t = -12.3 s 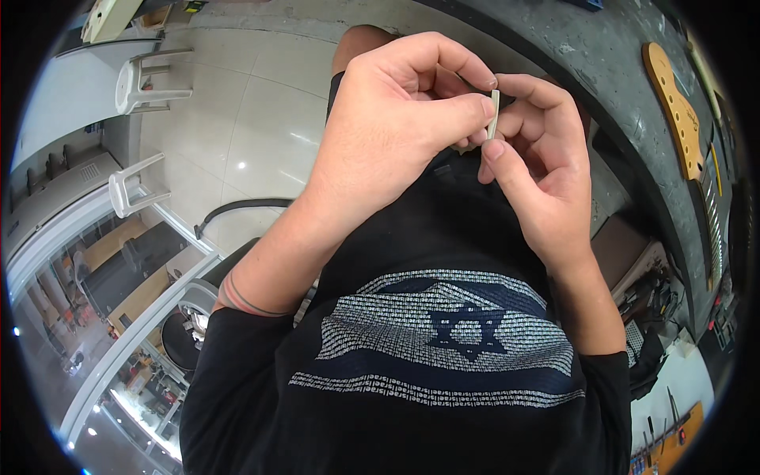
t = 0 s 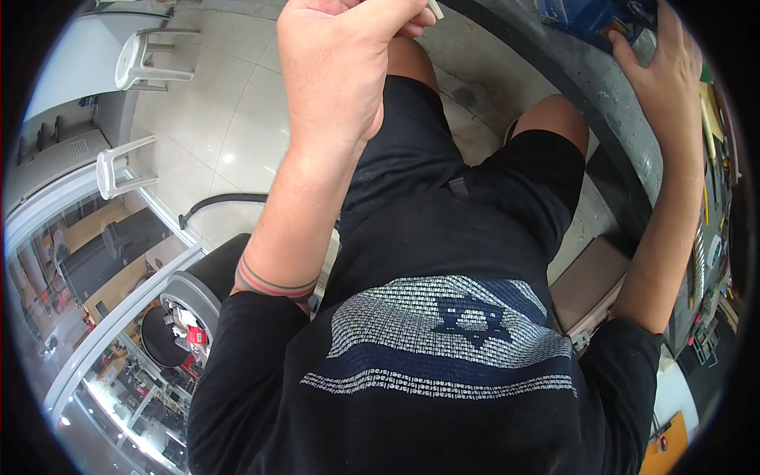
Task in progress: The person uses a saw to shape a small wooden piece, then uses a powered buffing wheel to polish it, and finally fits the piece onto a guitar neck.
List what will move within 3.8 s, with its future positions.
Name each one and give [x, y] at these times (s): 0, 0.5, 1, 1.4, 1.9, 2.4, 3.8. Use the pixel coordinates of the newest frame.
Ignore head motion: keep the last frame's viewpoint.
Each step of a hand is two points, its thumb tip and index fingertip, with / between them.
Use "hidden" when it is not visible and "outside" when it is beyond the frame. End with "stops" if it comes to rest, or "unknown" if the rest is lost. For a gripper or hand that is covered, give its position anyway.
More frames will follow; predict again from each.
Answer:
small white guitar nut: [435, 9] [535, 106] [573, 156] [574, 163] [563, 148] [521, 101] hidden
left hand: outside [516, 107]/[514, 82] [552, 160]/[555, 132] [561, 166]/[562, 123] [551, 147]/[543, 111] [484, 101]/[497, 82] outside

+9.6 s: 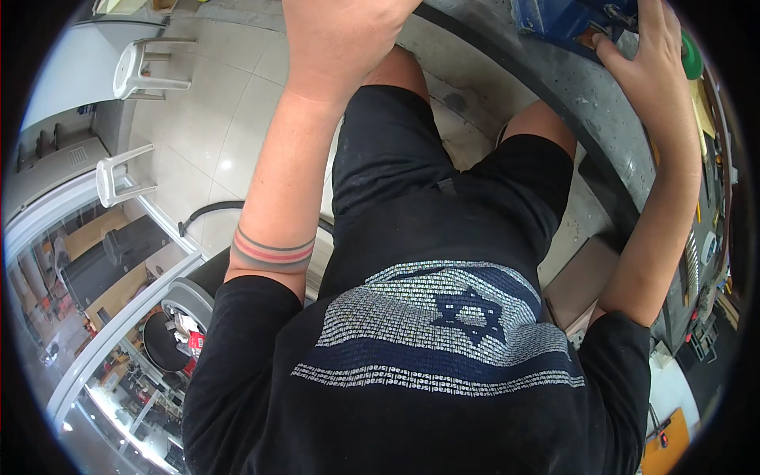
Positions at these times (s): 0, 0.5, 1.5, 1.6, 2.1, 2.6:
small white guitar nut: hidden [451, 27] [523, 155] stops
left hand: outside [431, 26]/[423, 12] [512, 157]/[514, 136] [512, 161]/[515, 132] [517, 158]/[500, 106] [515, 157]/[494, 112]

